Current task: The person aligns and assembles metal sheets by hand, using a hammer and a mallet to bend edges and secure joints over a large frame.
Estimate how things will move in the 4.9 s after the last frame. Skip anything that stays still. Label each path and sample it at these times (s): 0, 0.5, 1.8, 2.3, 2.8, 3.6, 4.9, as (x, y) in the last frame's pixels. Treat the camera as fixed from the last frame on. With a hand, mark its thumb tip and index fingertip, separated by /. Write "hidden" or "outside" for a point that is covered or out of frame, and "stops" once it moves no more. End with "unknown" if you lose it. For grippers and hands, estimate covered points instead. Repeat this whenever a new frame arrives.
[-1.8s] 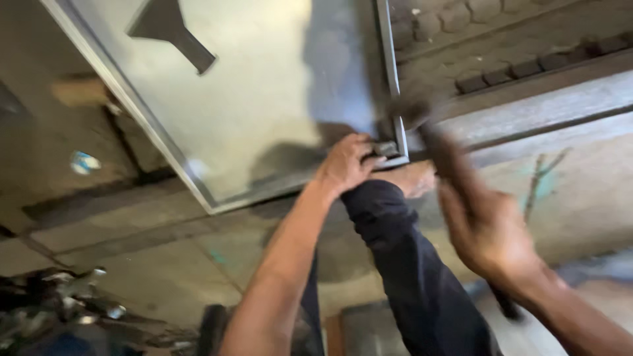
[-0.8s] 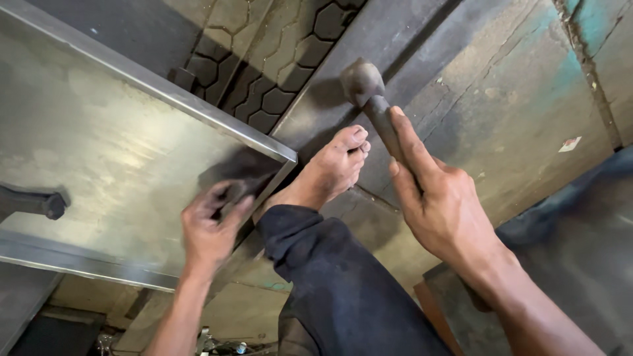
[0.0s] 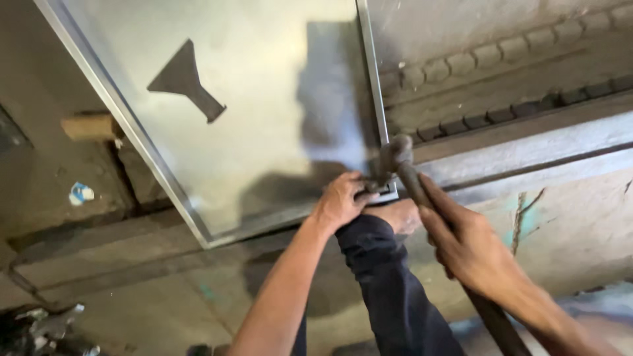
ball-peen hammer: (435, 222) (461, 230) (494, 205) hidden hidden (293, 264) (439, 243)
small steel chisel: (370, 187) (374, 183) (239, 252) (282, 171) (256, 200) (213, 246) (365, 185)
left hand: (374, 195)/(377, 182) (373, 192)/(374, 181) (259, 258)/(247, 249) (316, 191)/(277, 174) (242, 211)/(235, 207) (224, 236)/(202, 236) (366, 195)/(367, 182)
right hand: (423, 217)/(423, 181) (453, 232)/(464, 199) (485, 186)/(486, 167) unknown

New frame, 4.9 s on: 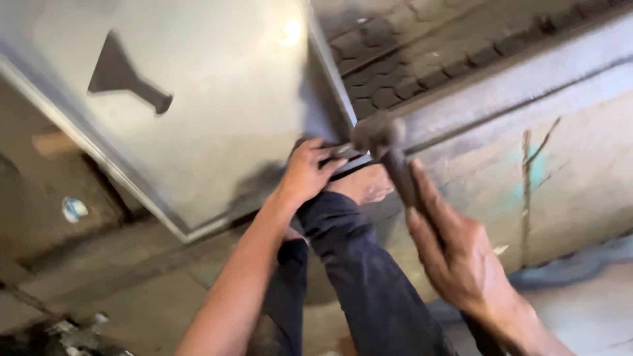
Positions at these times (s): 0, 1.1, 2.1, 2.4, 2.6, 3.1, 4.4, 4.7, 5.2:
ball-peen hammer: (410, 198) (467, 184) (479, 185) (471, 156) (458, 156) (462, 169) (381, 160) (402, 188) (444, 172)
small steel chisel: (338, 152) (248, 247) (402, 237) hidden hidden hidden (344, 149) (339, 147) (250, 270)
left hand: (341, 163)/(340, 149) (260, 252)/(258, 243) (406, 237)/(404, 229) (429, 179)/(413, 180) (427, 149)/(411, 149) (419, 231)/(403, 212) (346, 156)/(342, 147) (343, 156)/(339, 147) (264, 268)/(252, 270)
right hand: (415, 223)/(423, 174) (458, 185)/(471, 148) (471, 179)/(475, 143) (471, 178)/(480, 139) (457, 184)/(471, 148) (458, 182)/(470, 142) (359, 163)/(364, 104) (382, 178)/(388, 142) (434, 175)/(448, 136)

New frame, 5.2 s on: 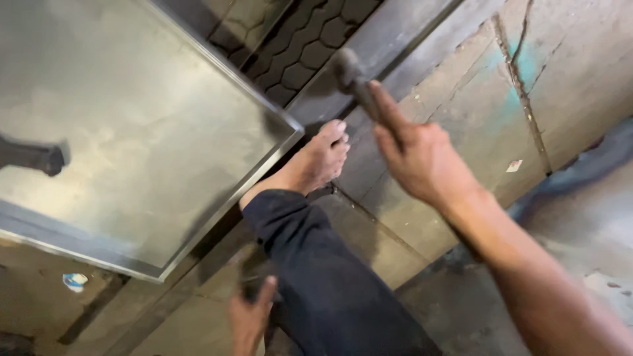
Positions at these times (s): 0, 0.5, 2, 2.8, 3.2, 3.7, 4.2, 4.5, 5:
ball-peen hammer: (391, 124) (392, 126) (433, 66) (418, 102) (423, 89) (437, 84) (218, 183) (124, 292) outside
wide flared chisel: (25, 155) (25, 155) (25, 155) (25, 155) (25, 155) (72, 172) (163, 266) (159, 272) (169, 265)
left hand: (267, 281)/(257, 286) (283, 261)/(265, 243) (233, 212)/(229, 207) (249, 220)/(249, 217) (220, 214)/(221, 199) (117, 166)/(100, 158) (191, 247)/(181, 254) (182, 253)/(175, 254) (198, 248)/(183, 247)
right hand: (380, 132)/(380, 79) (384, 121)/(383, 71) (392, 51)/(413, 66) (374, 73)/(399, 96) (380, 69)/(406, 89) (395, 67)/(414, 87) (199, 187)/(226, 182) (107, 301)/(143, 291) outside

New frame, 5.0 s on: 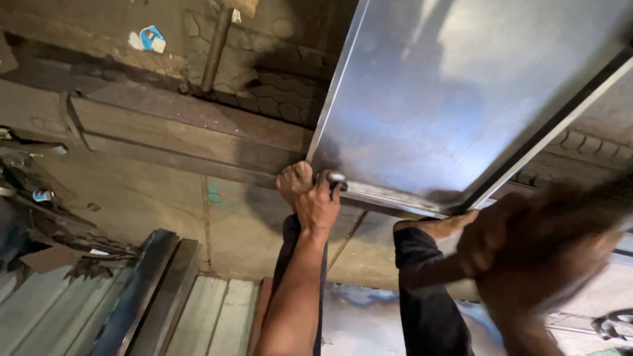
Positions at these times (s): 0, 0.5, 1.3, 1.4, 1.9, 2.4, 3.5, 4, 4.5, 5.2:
ball-peen hammer: (504, 247) (552, 283) (494, 240) outside outside (615, 248) outside outside (542, 183) (427, 209)
wide flared chisel: (333, 183) (359, 189) (394, 200) (403, 201) (428, 206) (445, 210) (412, 202) (380, 194) (350, 185) (336, 179)
left hand: (338, 184)/(328, 170) (365, 193)/(354, 178) (402, 208)/(393, 193) (411, 207)/(400, 194) (434, 212)/(424, 200) (450, 216)/(437, 204) (422, 208)/(411, 197) (391, 201)/(377, 186) (362, 195)/(346, 179) (342, 189)/(330, 177)
right hand: (491, 218)/(460, 211) (532, 223)/(502, 240) (497, 240)/(486, 251) (562, 239)/(539, 251) (578, 242)/(552, 252) (600, 254)/(573, 256) (592, 248)/(563, 245) (586, 253)/(557, 242) (528, 237)/(495, 235) (395, 231)/(391, 220)

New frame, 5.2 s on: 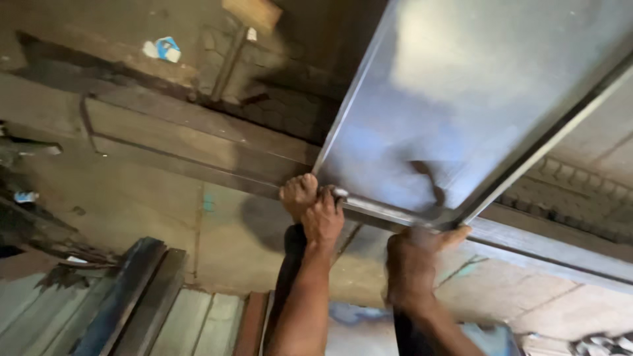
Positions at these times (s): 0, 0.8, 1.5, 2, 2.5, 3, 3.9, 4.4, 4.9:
ball-peen hammer: (423, 222) (461, 217) (477, 279) (520, 285) (484, 280) (451, 254) (369, 251) (372, 299) (296, 279)
wide flared chisel: (334, 196) (355, 207) (411, 226) (432, 229) (429, 233) (388, 223) (330, 208) (311, 197) (223, 108)
left hand: (339, 206)/(328, 194) (363, 212)/(352, 200) (427, 235)/(416, 223) (440, 238)/(430, 226) (434, 235)/(418, 223) (392, 227)/(378, 209) (338, 210)/(327, 198) (319, 208)/(315, 194) (210, 119)/(220, 103)
right hand: (394, 242)/(390, 232) (462, 259)/(448, 244) (487, 271)/(480, 278) (514, 283)/(502, 286) (488, 277)/(480, 288) (455, 263)/(446, 259) (364, 244)/(363, 257) (372, 295)/(364, 307) (308, 267)/(302, 269)

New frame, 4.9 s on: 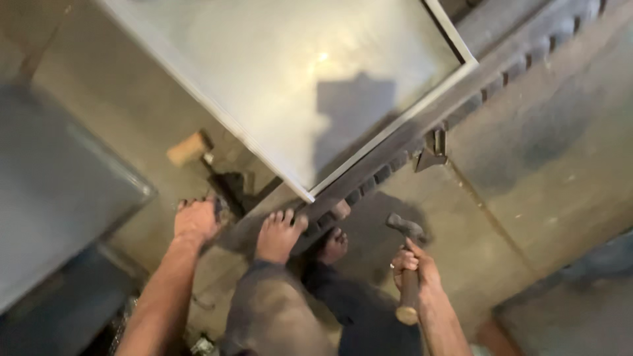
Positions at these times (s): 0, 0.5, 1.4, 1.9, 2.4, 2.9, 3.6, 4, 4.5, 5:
ball-peen hammer: (409, 262) (461, 258) (341, 307) (394, 281) (389, 255) (332, 271) (192, 153) (334, 225) (395, 270) (339, 256)
short flat steel chisel: (427, 159) (427, 159) (426, 144) (414, 195) (322, 164) (310, 169) (313, 170) (315, 171) (322, 159) (345, 138)
left hand: (213, 220)/(212, 205) (279, 190)/(275, 187) (438, 154)/(430, 142) (421, 188)/(409, 181) (330, 172)/(320, 162) (312, 175)/(304, 172) (310, 183)/(312, 178) (313, 183)/(309, 182) (325, 177)/(321, 157) (348, 136)/(345, 135)
right hand: (408, 241)/(405, 248) (469, 263)/(460, 253) (337, 308)/(337, 309) (397, 280)/(390, 285) (405, 237)/(396, 235) (311, 282)/(344, 248) (228, 216)/(213, 156) (310, 206)/(328, 170) (387, 256)/(415, 232) (324, 267)/(368, 210)

